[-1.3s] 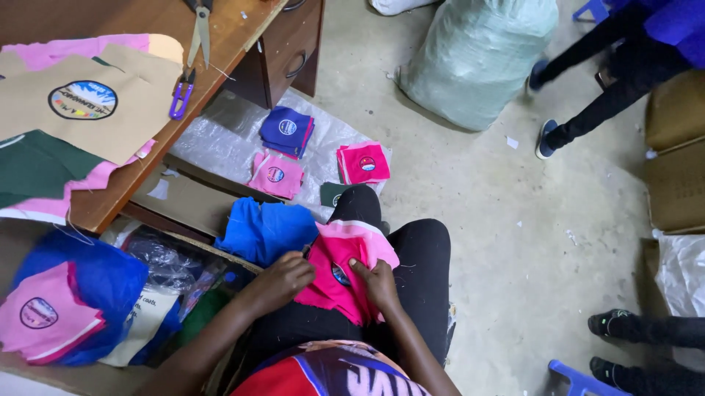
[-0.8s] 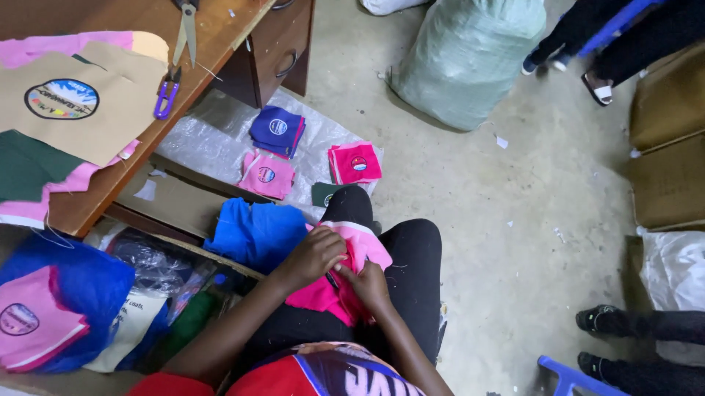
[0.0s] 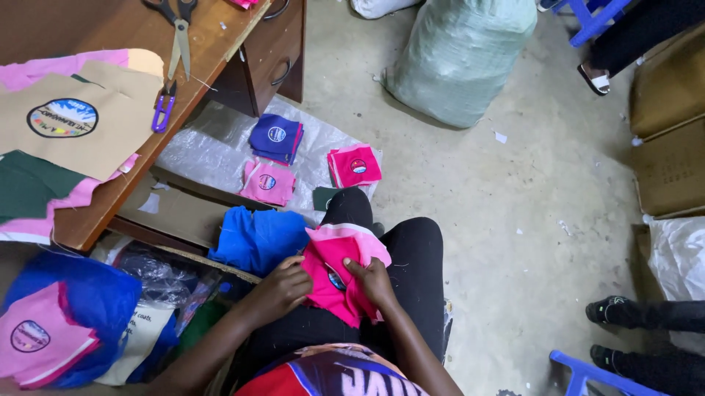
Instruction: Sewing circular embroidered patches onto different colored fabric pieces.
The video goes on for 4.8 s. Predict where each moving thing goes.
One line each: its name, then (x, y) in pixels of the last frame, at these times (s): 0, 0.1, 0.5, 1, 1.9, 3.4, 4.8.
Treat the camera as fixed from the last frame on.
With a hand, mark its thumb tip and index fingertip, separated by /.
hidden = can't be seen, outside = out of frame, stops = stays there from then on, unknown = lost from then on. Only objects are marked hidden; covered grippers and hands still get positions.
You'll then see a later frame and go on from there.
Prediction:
left hand: (304, 295)/(306, 292) (315, 296)/(309, 289) (323, 281)/(313, 277) (312, 295)/(314, 283) (347, 255)/(344, 254) (319, 309)/(317, 295) (327, 250)/(332, 260)
right hand: (347, 262)/(353, 276) (344, 264)/(352, 279) (342, 266)/(352, 280) (343, 265)/(351, 279) (339, 269)/(347, 277) (352, 263)/(354, 280) (330, 293)/(316, 273)

